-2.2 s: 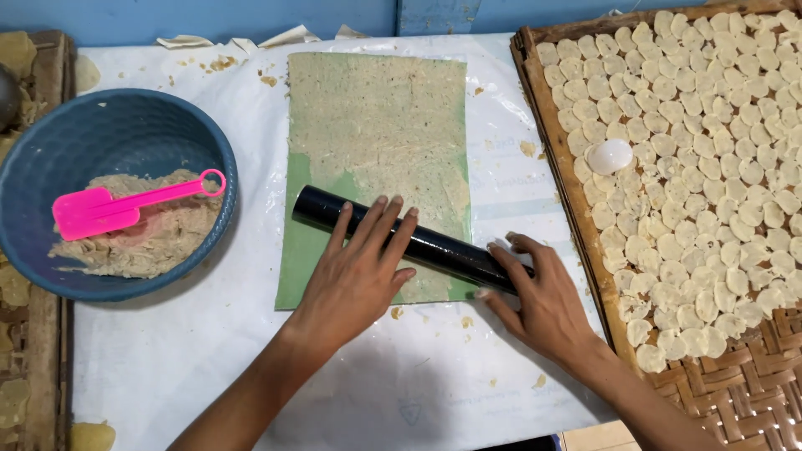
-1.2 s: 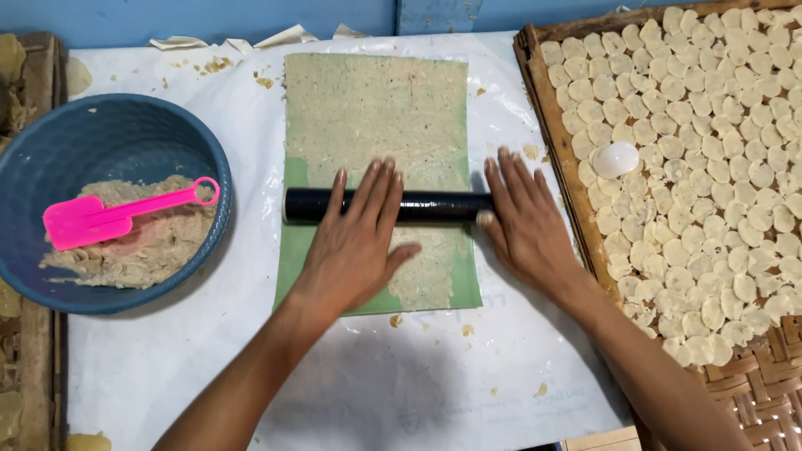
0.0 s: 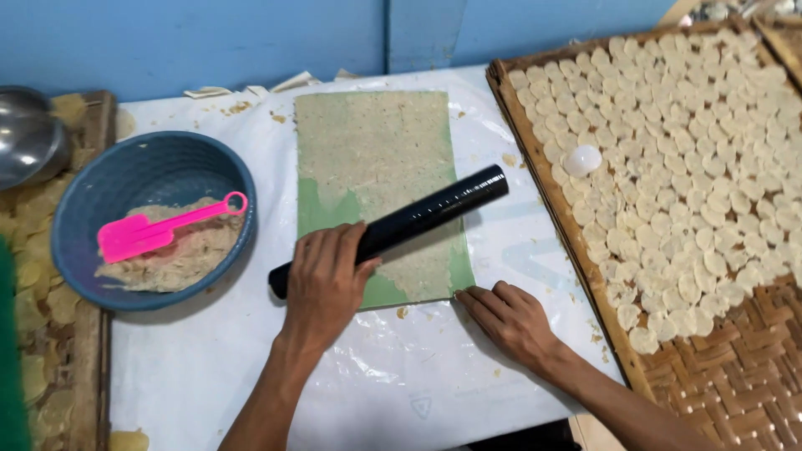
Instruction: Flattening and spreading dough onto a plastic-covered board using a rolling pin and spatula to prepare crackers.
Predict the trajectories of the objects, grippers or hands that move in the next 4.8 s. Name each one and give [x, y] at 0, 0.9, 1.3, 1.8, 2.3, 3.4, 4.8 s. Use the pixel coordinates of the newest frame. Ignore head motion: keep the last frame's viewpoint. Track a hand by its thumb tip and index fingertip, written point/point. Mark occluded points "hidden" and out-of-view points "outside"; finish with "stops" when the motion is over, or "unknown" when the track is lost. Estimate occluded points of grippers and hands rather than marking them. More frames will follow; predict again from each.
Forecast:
black rolling pin: [391, 231] [381, 229] [398, 250] [383, 215] [399, 236] [415, 223] [381, 231]
pink spatula: [168, 227] [168, 227] [168, 227] [168, 227] [168, 227] [168, 227] [163, 247]
left hand: [378, 259]/[362, 222] [369, 260]/[357, 215] [385, 273]/[381, 232] [379, 234]/[352, 186] [390, 260]/[378, 224] [431, 287]/[408, 235] [356, 237]/[361, 237]
right hand: [467, 306]/[458, 291] [479, 322]/[466, 305] [480, 302]/[483, 256] [439, 185]/[454, 131] [459, 223]/[462, 171] [474, 220]/[470, 172] [213, 227]/[216, 226]

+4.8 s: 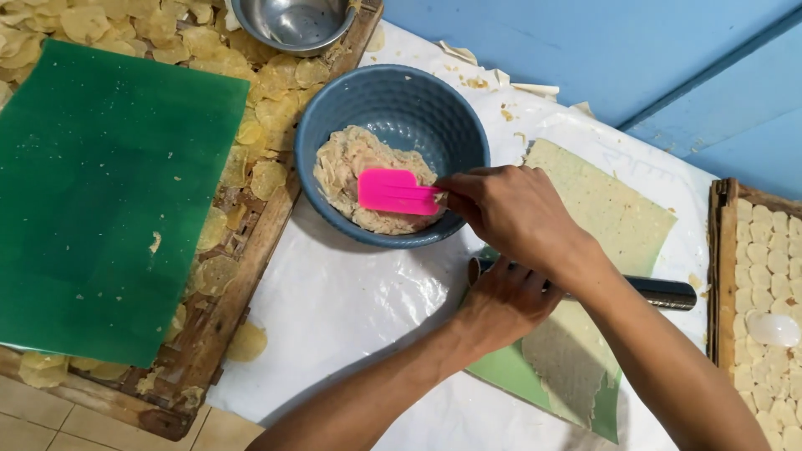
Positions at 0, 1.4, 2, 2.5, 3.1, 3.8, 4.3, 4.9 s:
black rolling pin: [583, 284] [585, 288] [588, 284] [587, 282] [594, 289] [602, 273] [594, 276] [595, 341]
pink spatula: [426, 198] [404, 222] [384, 209] [379, 205] [705, 276] [636, 406] [720, 415] [778, 400]
left hand: [553, 275]/[552, 276] [564, 282]/[560, 281] [556, 304]/[551, 285] [554, 295]/[560, 277] [564, 290]/[578, 274] [545, 280]/[557, 254] [535, 292]/[555, 250] [539, 342]/[566, 306]
right hand: [453, 199]/[447, 197] [423, 228]/[420, 226] [405, 206]/[394, 212] [399, 206]/[388, 203] [719, 302]/[692, 285] [659, 449]/[659, 410] [716, 449]/[735, 419] [709, 383]/[722, 356]

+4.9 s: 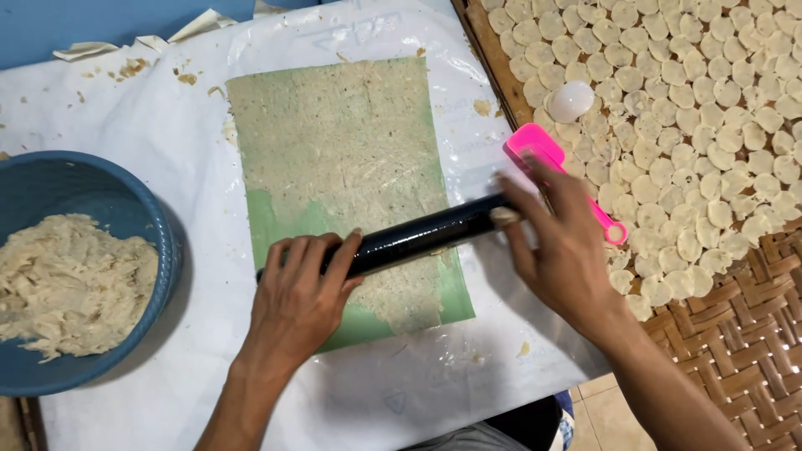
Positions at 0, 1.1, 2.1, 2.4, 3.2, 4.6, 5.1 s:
black rolling pin: [395, 244] [386, 223] [399, 267] [405, 291] [401, 253] [412, 259] [356, 226]
light green plastic sheet spread with dough: [348, 200] [348, 200] [348, 200] [348, 200] [348, 200] [341, 198] [304, 163]
left hand: [358, 276]/[354, 230] [380, 230]/[345, 174] [391, 275]/[347, 223] [402, 328]/[372, 274] [368, 266]/[364, 251] [394, 290]/[380, 252] [342, 258]/[322, 223]
right hand: [505, 210]/[501, 177] [431, 161]/[438, 118] [441, 236]/[451, 172] [461, 306]/[468, 233] [467, 309]/[465, 306] [482, 299]/[456, 291] [404, 263]/[391, 228]

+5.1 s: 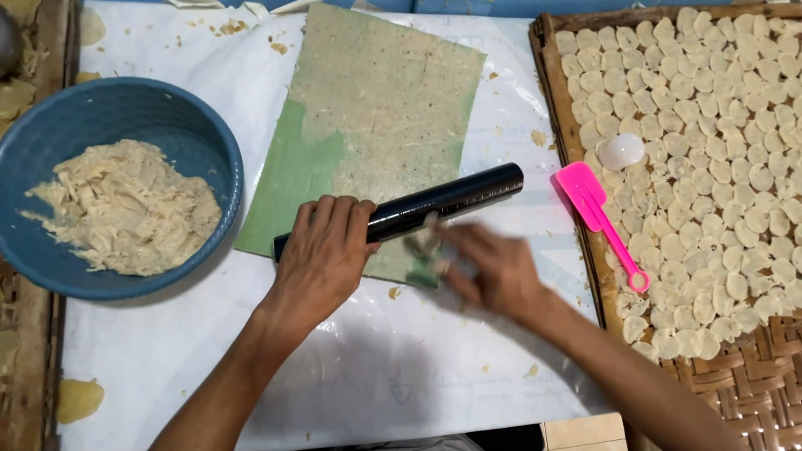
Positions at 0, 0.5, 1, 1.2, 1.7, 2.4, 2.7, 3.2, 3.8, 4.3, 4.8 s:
black rolling pin: [401, 214] [395, 226] [406, 265] [408, 275] [409, 301] [390, 262] [396, 285] [386, 328] [381, 337] stops
left hand: [380, 241]/[371, 204] [383, 250]/[356, 196] [395, 339]/[376, 280] [403, 340]/[381, 292] [382, 312]/[395, 276] [399, 294]/[373, 224] [385, 339]/[371, 270] [375, 348]/[357, 308] [369, 353]/[351, 335] stops
right hand: [436, 259]/[430, 225] [429, 207]/[434, 154] [457, 308]/[461, 250] [465, 329]/[463, 276] [485, 296]/[485, 260] [442, 274]/[465, 220] [437, 332]/[461, 276] [449, 416]/[443, 379] [462, 313]/[467, 273] [520, 267]/[501, 254] [522, 255]/[524, 253]

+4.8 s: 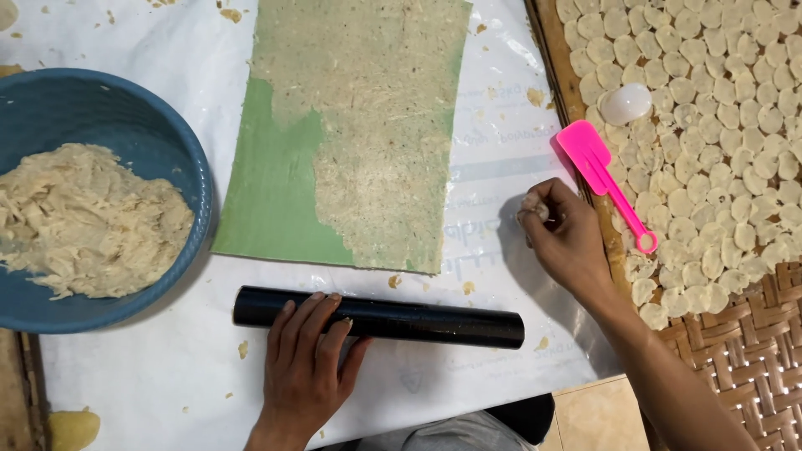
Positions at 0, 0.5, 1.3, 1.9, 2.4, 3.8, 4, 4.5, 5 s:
black rolling pin: [378, 318] [380, 315] [384, 314] [386, 312] [391, 313] [399, 309] [396, 315] [422, 312] [425, 302]
pink spatula: [606, 183] [606, 183] [606, 183] [606, 183] [606, 183] [606, 183] [629, 154] [606, 159] [73, 257]
light green plastic sheet spread with dough: [347, 125] [347, 125] [350, 118] [353, 113] [352, 119] [407, 112] stops
left hand: [367, 335]/[346, 322] [370, 330]/[347, 317] [371, 329]/[349, 316] [374, 330]/[352, 312] [381, 328]/[358, 306] [389, 328]/[376, 297] [395, 334]/[387, 304] [427, 313]/[433, 290] [456, 304]/[466, 292]
right hand: [522, 212]/[525, 209] [443, 286]/[449, 270] [463, 226]/[448, 227] [497, 183]/[468, 172] [340, 121]/[325, 94] [549, 134]/[555, 103] [631, 179]/[652, 157] [617, 170]/[647, 160] [295, 170]/[292, 158]

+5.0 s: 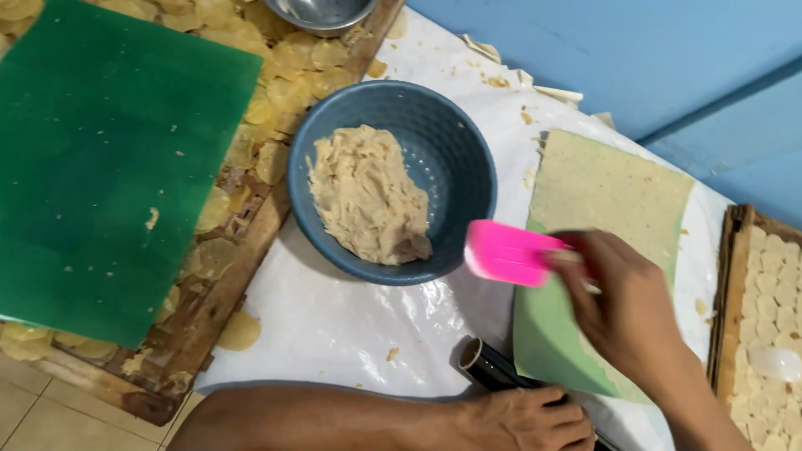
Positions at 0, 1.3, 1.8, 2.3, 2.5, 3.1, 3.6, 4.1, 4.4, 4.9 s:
black rolling pin: [551, 412] [540, 394] [543, 425] outside outside outside outside outside outside outside
pink spatula: [549, 258] [407, 219] [414, 220] [420, 213] [418, 216] [415, 221] [396, 248] [530, 212] [647, 276] [639, 280]
left hand: [568, 431]/[587, 427] [565, 417]/[579, 418] [395, 326]/[347, 326] outside/[505, 411] [487, 433]/[494, 399] [393, 309]/[300, 259] [402, 305]/[314, 251] outside outside/[486, 435] outside/[474, 433]
right hand: [569, 261]/[560, 250] [418, 218]/[417, 204] [420, 224]/[430, 215] [423, 221]/[431, 221] [423, 220]/[429, 217] [419, 221]/[426, 223] [400, 247]/[422, 256] [537, 227]/[531, 250] [647, 277]/[644, 298] [645, 299]/[648, 277]

